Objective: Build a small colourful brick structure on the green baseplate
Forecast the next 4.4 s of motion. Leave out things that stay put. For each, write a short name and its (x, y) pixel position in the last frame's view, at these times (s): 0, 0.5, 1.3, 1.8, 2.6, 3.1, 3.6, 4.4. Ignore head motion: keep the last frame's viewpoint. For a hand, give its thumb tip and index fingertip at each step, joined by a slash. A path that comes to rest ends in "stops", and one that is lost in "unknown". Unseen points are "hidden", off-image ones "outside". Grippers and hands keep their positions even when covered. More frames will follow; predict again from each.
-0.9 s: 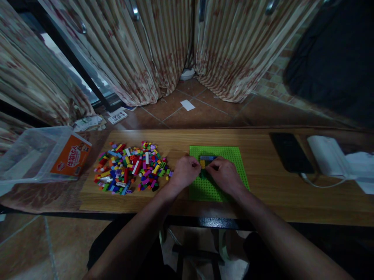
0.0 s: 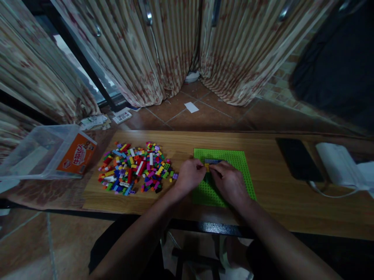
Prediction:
light grey-blue brick: hidden hidden hidden hidden hidden hidden (222, 183) (213, 179)
left hand: (203, 168)/(205, 172) (204, 168)/(205, 173) (199, 170)/(201, 179) (205, 177)/(206, 182) (203, 177)/(206, 179) (204, 174)/(203, 182) (203, 171)/(203, 178) (202, 172)/(204, 178)
right hand: (212, 169)/(207, 171) (216, 177)/(207, 170) (217, 174)/(213, 174) (212, 176)/(211, 180) (212, 174)/(209, 178) (215, 171)/(213, 176) (223, 181)/(222, 180) (217, 182)/(215, 181)

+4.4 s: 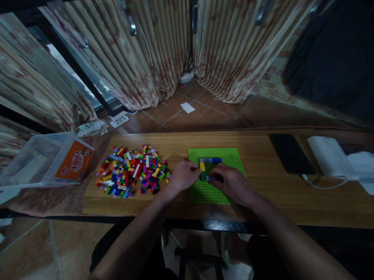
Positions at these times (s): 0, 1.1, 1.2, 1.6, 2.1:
left hand: (198, 171)/(199, 177) (206, 178)/(200, 175) (206, 178)/(200, 175) (206, 180)/(200, 177) (218, 193)/(215, 175)
right hand: (213, 181)/(210, 180) (211, 182)/(210, 180) (211, 182)/(210, 180) (211, 183)/(210, 179) (234, 153)/(235, 153)

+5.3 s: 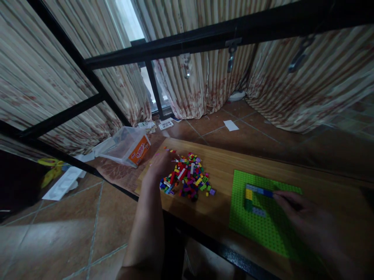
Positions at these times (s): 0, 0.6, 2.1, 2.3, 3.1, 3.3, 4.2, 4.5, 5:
red brick: hidden hidden (265, 198) (277, 203) (274, 211) (275, 211) (273, 212) (274, 212) (247, 205)
left hand: (177, 160)/(182, 158) (179, 168)/(183, 164) (261, 207)/(264, 206) (254, 208)/(258, 195) (250, 210)/(260, 206) (250, 210)/(260, 206) (254, 213)/(263, 206) (254, 212)/(262, 206) (204, 161)/(210, 158)
right hand: (277, 196)/(276, 197) (275, 197)/(274, 197) (264, 209)/(257, 199) (276, 208)/(271, 196) (276, 218)/(269, 212) (279, 219)/(272, 212) (275, 218)/(273, 214) (276, 218)/(272, 214) (253, 211)/(249, 205)

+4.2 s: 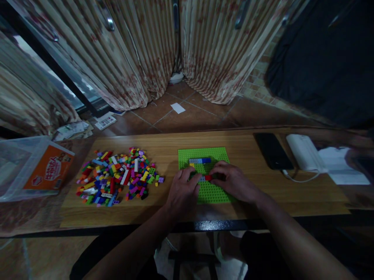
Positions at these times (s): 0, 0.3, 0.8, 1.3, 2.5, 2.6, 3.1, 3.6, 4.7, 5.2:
red brick: (208, 177) (209, 178) (190, 181) (161, 185) hidden hidden hidden hidden (159, 184) (159, 184)
dark blue brick: hidden hidden hidden hidden hidden hidden (103, 188) (106, 190) (209, 178) (208, 178)
left hand: (197, 184)/(202, 175) (197, 184)/(202, 176) (137, 156)/(144, 151) outside outside outside outside outside (190, 177)/(195, 175) (197, 185)/(202, 177)
right hand: (212, 181)/(210, 179) (212, 181)/(209, 179) (193, 185)/(192, 180) (164, 184)/(164, 178) (134, 177)/(133, 175) (124, 177)/(123, 176) (107, 191)/(100, 187) (107, 197)/(109, 186) (213, 180)/(206, 172) (212, 179)/(208, 179)

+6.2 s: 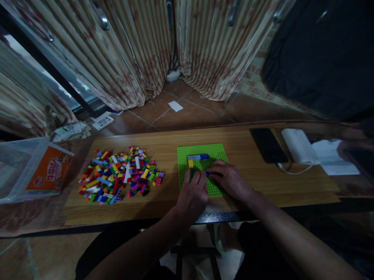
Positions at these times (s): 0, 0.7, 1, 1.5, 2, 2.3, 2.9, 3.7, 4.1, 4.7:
left hand: (206, 185)/(206, 179) (198, 179)/(207, 173) (201, 178)/(204, 168) (215, 194)/(210, 175) (215, 192)/(210, 175) (214, 192)/(210, 175) (207, 188)/(206, 178) (156, 162)/(148, 184) outside/(3, 194) outside
right hand: (210, 174)/(206, 176) (210, 175)/(206, 173) (218, 165)/(214, 168) (214, 170)/(213, 174) stops

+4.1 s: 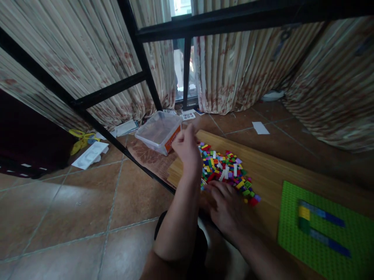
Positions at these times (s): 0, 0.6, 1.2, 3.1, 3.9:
left hand: (191, 125)/(191, 145) (166, 125)/(165, 141) (161, 127)/(161, 142) (196, 139)/(196, 141) (223, 145)/(217, 142)
right hand: (206, 197)/(204, 187) (203, 182)/(202, 175) (197, 167)/(190, 163) unknown

